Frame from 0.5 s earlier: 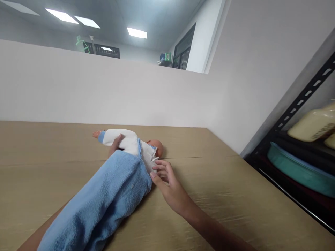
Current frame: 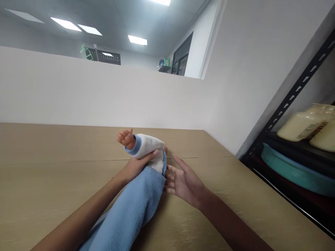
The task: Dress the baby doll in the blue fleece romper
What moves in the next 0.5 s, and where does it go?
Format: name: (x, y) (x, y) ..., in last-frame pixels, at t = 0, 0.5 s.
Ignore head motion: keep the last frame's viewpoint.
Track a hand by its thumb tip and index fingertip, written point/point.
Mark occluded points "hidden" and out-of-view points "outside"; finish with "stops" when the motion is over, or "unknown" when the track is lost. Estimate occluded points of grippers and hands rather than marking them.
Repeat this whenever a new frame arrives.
baby doll in blue and white fleece romper: (144, 185) (148, 205)
left hand: (159, 151)/(158, 148) (185, 248)/(200, 191)
right hand: (173, 156)/(159, 166) (179, 173)/(168, 178)

